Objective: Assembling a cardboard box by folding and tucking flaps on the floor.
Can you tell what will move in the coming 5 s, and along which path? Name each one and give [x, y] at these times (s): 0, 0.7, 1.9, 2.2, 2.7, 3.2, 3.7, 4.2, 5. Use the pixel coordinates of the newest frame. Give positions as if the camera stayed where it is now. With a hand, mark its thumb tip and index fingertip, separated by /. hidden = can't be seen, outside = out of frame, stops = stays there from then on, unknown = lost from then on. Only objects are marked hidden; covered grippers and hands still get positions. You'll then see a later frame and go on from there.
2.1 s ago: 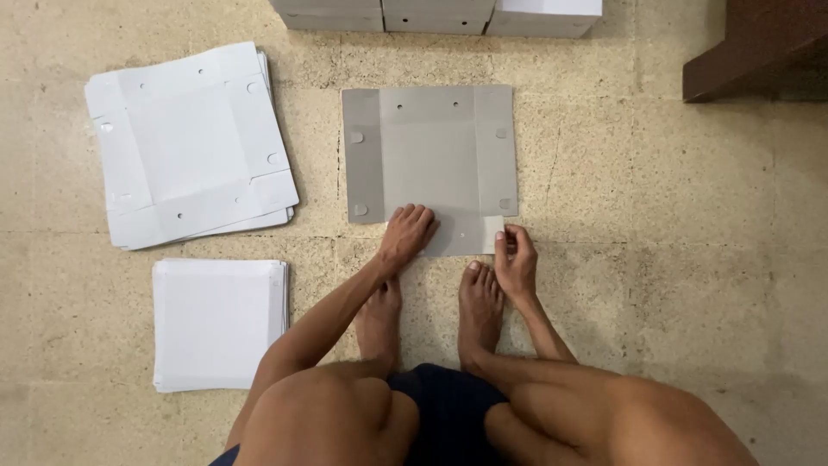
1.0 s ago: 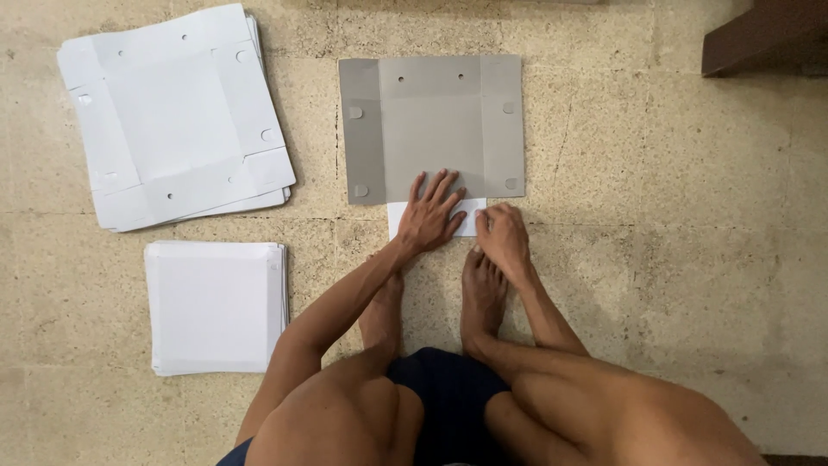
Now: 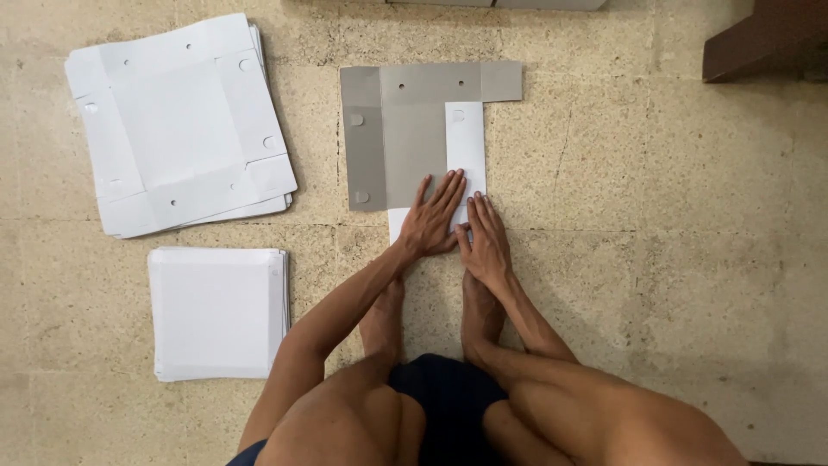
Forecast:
right hand: [455, 226]/[468, 199] [458, 130]/[471, 106] [463, 155]/[479, 135] [462, 129]/[479, 108] [474, 162]/[481, 135] [479, 193]/[482, 167] [475, 135]/[478, 109] [475, 151]/[481, 124] [475, 179]/[481, 154]

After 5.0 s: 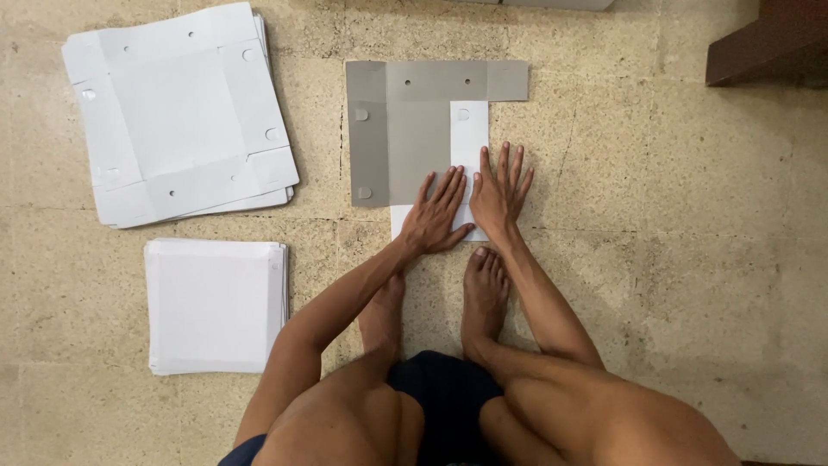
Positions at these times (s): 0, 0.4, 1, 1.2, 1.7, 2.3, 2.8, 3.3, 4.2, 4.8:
left hand: [471, 225]/[465, 178] [471, 226]/[464, 178] [472, 225]/[462, 176] [472, 225]/[462, 177] [471, 226]/[462, 177] [471, 226]/[461, 178] [470, 227]/[461, 179] [468, 219]/[457, 176] [464, 218]/[453, 170] [453, 209]/[453, 180]
right hand: [478, 175]/[485, 150] [480, 129]/[486, 104] [507, 92]/[555, 72] [466, 105]/[483, 78] [450, 107]/[471, 79] [456, 116]/[463, 85] [453, 118]/[462, 89] [450, 119]/[459, 84] [442, 201]/[453, 168] [419, 239]/[433, 189]

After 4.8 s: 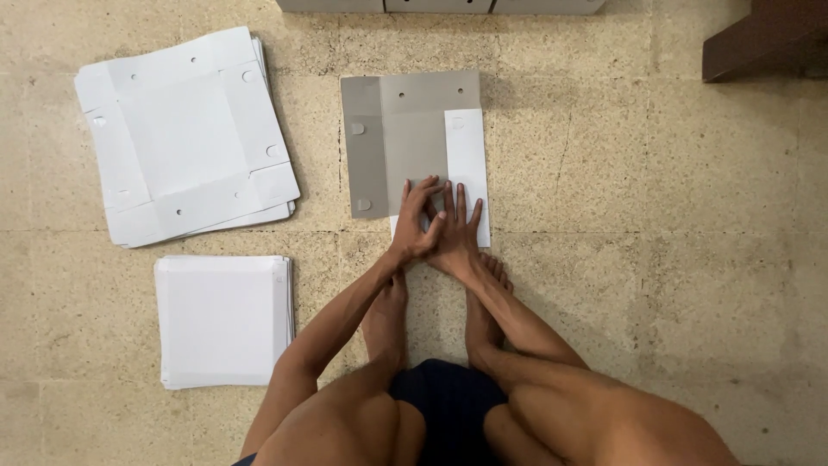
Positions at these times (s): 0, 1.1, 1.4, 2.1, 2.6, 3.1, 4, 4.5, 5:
left hand: [446, 214]/[446, 186] [413, 202]/[403, 177] [410, 167]/[398, 134] [397, 210]/[393, 178] [392, 213]/[394, 180] [390, 164]/[391, 136] [391, 144]/[361, 123] [400, 141]/[393, 109] [397, 124]/[389, 82]

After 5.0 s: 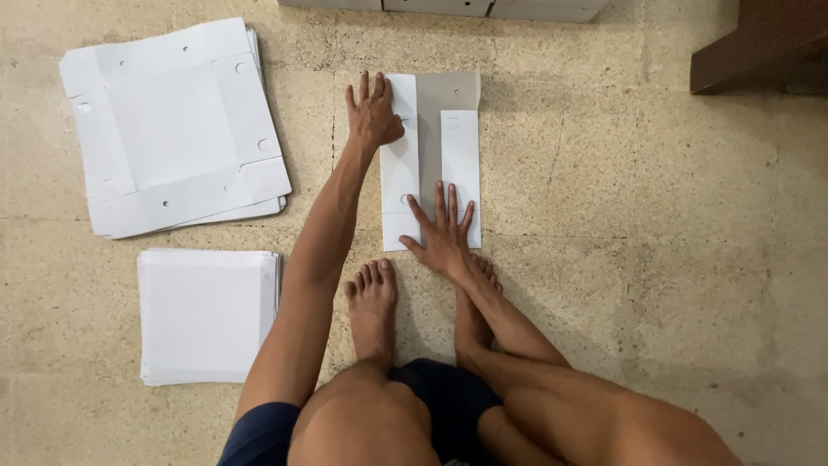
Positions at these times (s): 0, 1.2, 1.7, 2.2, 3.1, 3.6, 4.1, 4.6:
left hand: [389, 121]/[382, 78] [390, 123]/[385, 112] [390, 102]/[387, 110] [407, 114]/[395, 81] [392, 131]/[385, 101] [401, 100]/[393, 68] [414, 144]/[400, 111] [446, 220]/[439, 178]
right hand: [400, 238]/[411, 195] [401, 238]/[410, 198] [403, 240]/[413, 196] [403, 238]/[411, 199] [402, 237]/[408, 196] [401, 234]/[409, 192] [402, 232]/[428, 180] [446, 207]/[454, 182]

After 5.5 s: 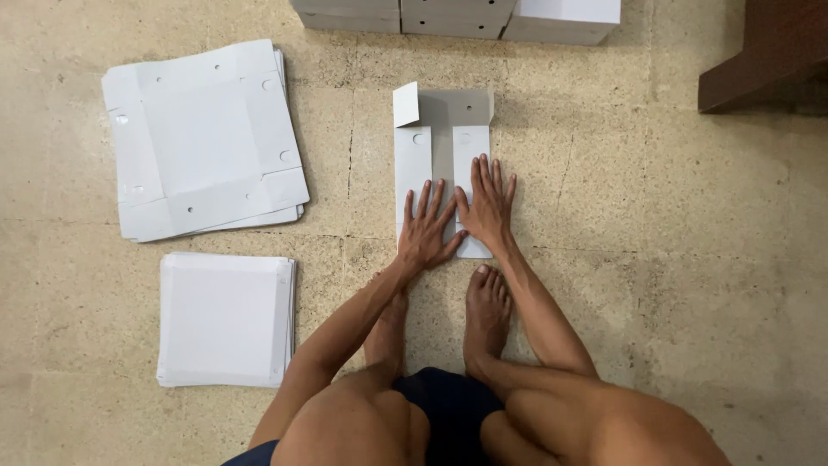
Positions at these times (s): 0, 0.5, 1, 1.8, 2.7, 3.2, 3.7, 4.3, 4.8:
right hand: [456, 188]/[475, 162] [463, 213]/[482, 190] [464, 162]/[486, 140] [459, 207]/[477, 190] [463, 209]/[480, 190] [465, 186]/[480, 173] [470, 179]/[483, 165] [468, 256]/[484, 236] [469, 264]/[485, 244]

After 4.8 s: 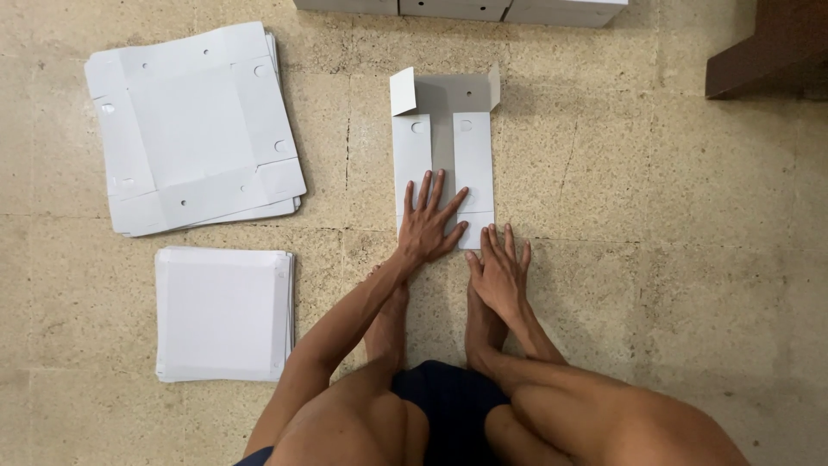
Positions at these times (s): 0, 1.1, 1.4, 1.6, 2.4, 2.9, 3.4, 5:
left hand: [465, 222]/[466, 189] [465, 226]/[468, 192] [466, 228]/[468, 192] [463, 231]/[457, 195] [471, 231]/[443, 187] [468, 231]/[449, 186] [464, 232]/[450, 188] [396, 219]/[410, 183]
right hand: [468, 254]/[485, 232] [475, 270]/[488, 253] [484, 242]/[494, 233] [459, 193]/[466, 168] [410, 149]/[418, 126] [400, 151]/[408, 128] [385, 142]/[404, 123] [385, 207]/[409, 182]

